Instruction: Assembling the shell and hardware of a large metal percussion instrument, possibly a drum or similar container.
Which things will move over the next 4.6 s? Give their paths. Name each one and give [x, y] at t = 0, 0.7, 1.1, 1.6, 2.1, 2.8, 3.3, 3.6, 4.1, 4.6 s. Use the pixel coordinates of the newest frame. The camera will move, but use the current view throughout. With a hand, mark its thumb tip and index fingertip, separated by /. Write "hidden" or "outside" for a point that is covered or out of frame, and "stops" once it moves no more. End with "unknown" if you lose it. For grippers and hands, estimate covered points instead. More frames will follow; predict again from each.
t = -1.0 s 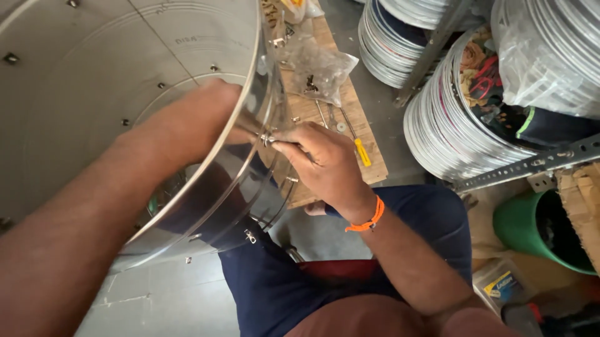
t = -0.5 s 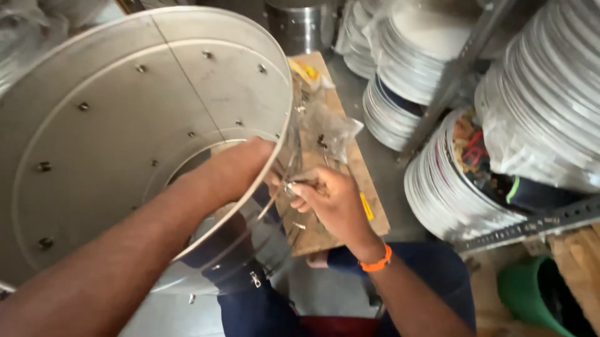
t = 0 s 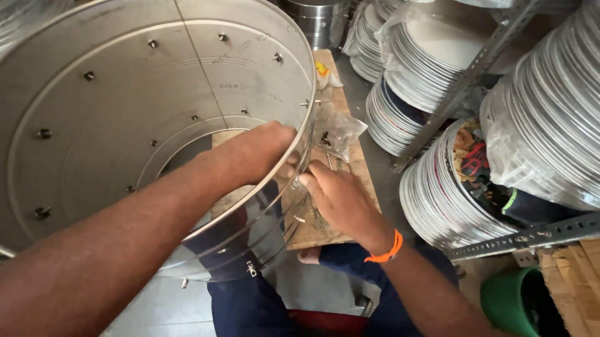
large steel drum shell: [164, 136] [160, 133] [166, 135] [172, 136] [189, 132] [191, 134] [183, 139] [178, 138] [172, 152] [171, 161]
small chrome drum lug: [299, 179] [301, 176] [303, 176] [285, 188] [304, 192] [307, 191] [303, 188] [301, 186] [300, 192] [297, 201]
left hand: [291, 168]/[290, 153] [285, 167]/[292, 156] [289, 171]/[300, 159] [280, 186]/[279, 182] [290, 186]/[293, 177] [293, 180]/[291, 172] [286, 187]/[302, 180] [294, 177]/[300, 167] [290, 181]/[291, 169] [292, 196]/[293, 191]
right hand: [301, 179]/[313, 179] [298, 188]/[313, 173] [298, 190]/[314, 174] [292, 192]/[301, 197] [295, 213]/[320, 195] [316, 192]/[320, 211] [307, 190]/[318, 199] [304, 188]/[305, 187] [308, 205]/[312, 199] [302, 205]/[307, 213]

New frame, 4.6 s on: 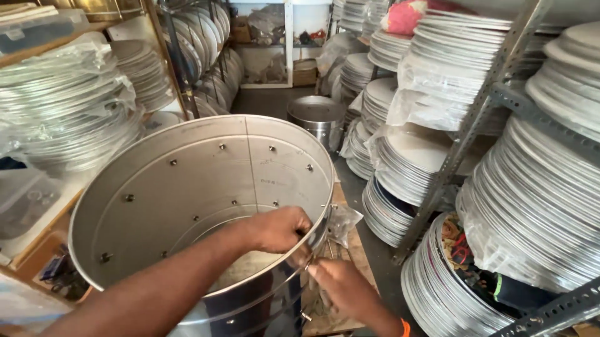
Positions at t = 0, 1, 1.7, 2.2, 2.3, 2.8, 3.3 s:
large steel drum shell: [206, 229] [202, 222] [199, 218] stops
small chrome drum lug: [308, 266] [309, 265] [307, 258] stops
left hand: [306, 258]/[306, 255] [297, 245]/[308, 240] [296, 252]/[304, 241] stops
right hand: [313, 269]/[317, 278] [312, 274]/[322, 264] [311, 263]/[323, 260] [315, 256]/[315, 271] [308, 262]/[315, 261] [316, 252]/[313, 275] [315, 257]/[320, 259]

